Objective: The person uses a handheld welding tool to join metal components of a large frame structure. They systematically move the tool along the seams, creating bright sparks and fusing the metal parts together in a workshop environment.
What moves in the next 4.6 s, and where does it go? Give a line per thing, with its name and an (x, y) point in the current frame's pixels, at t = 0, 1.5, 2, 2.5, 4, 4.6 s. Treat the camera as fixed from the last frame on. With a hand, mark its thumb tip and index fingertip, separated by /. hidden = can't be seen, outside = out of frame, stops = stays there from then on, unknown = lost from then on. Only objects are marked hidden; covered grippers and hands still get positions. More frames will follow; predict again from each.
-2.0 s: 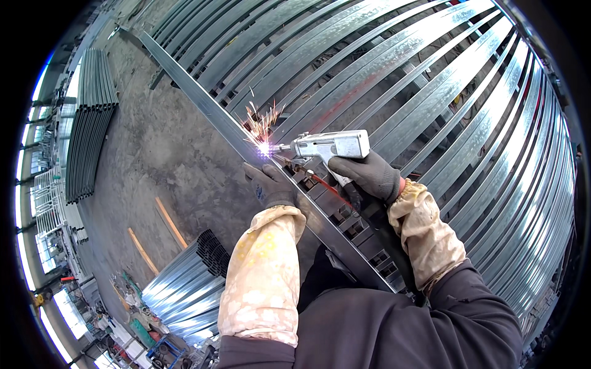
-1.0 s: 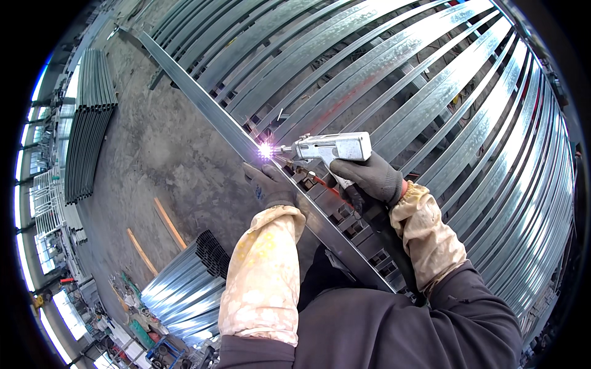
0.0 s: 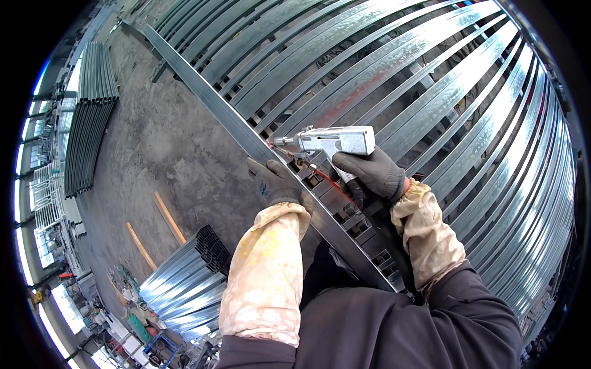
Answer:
silver handheld laser welding gun: (337, 143) (338, 143) (338, 145) (340, 145) (467, 136) (422, 178)
left hand: (270, 161)/(249, 160) (271, 162)/(246, 161) (269, 161)/(248, 160) (270, 160)/(248, 160) (269, 163)/(246, 160) (281, 165)/(257, 154)
right hand: (335, 158)/(329, 149) (334, 160)/(328, 152) (336, 161)/(328, 155) (337, 163)/(330, 151) (472, 155)/(456, 150) (415, 210)/(394, 189)

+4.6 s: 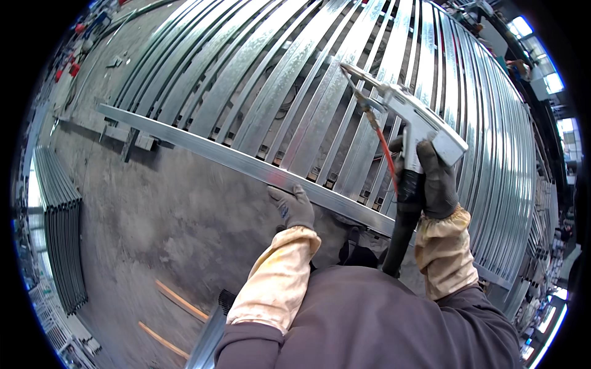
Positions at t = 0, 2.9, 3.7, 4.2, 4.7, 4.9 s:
silver handheld laser welding gun: (420, 125) hidden (324, 119) (316, 120) stops
left hand: (296, 186)/(269, 186) (264, 150)/(234, 121) (254, 150)/(246, 126) stops
right hand: (427, 138)/(407, 140) outside (330, 123)/(330, 135) (320, 124)/(320, 135) stops

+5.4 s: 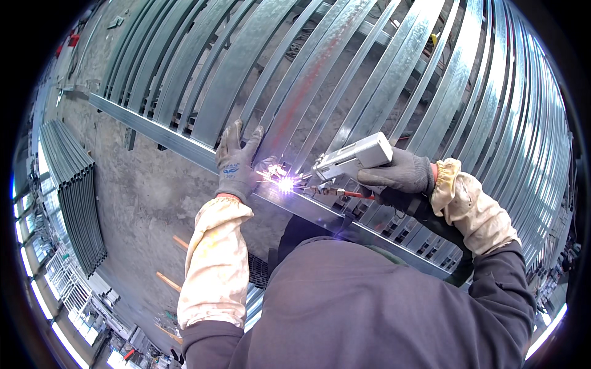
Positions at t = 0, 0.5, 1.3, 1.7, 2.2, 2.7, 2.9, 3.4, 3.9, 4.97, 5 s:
silver handheld laser welding gun: (354, 160) (357, 162) (361, 159) (306, 131) (300, 133) (295, 136) (296, 137) (301, 138) (305, 140) (314, 143) (315, 143)
left hand: (270, 161)/(260, 130) (268, 158)/(260, 129) (244, 147)/(261, 129) (239, 136)/(262, 131) stops
right hand: (358, 176)/(355, 178) (362, 178)/(360, 181) (367, 177)/(359, 171) (309, 145)/(312, 144) (303, 149)/(307, 151) (297, 155)/(300, 153) (297, 156)/(300, 153) (303, 156)/(307, 157) (307, 160)/(311, 160) (317, 163)/(321, 166) (317, 163)/(321, 167)

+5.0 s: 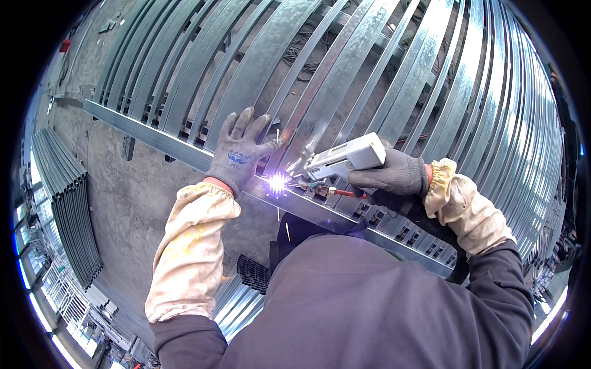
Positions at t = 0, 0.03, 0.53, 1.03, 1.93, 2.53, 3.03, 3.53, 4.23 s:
silver handheld laser welding gun: (345, 159) (346, 159) (349, 162) (354, 165) (361, 170) (372, 167) (334, 153) (326, 155) (326, 157)
left hand: (259, 148)/(281, 142) (260, 148)/(281, 142) (259, 150)/(280, 143) (260, 151)/(279, 144) (259, 150)/(279, 142) (259, 146)/(280, 142) (257, 146)/(282, 141) (256, 147)/(281, 142) (209, 173)/(193, 176)
right hand: (351, 179)/(350, 181) (351, 179)/(350, 181) (356, 181)/(352, 180) (359, 184)/(354, 182) (365, 190)/(360, 187) (378, 187)/(368, 178) (340, 174)/(332, 159) (331, 179)/(327, 169) (331, 181)/(327, 172)

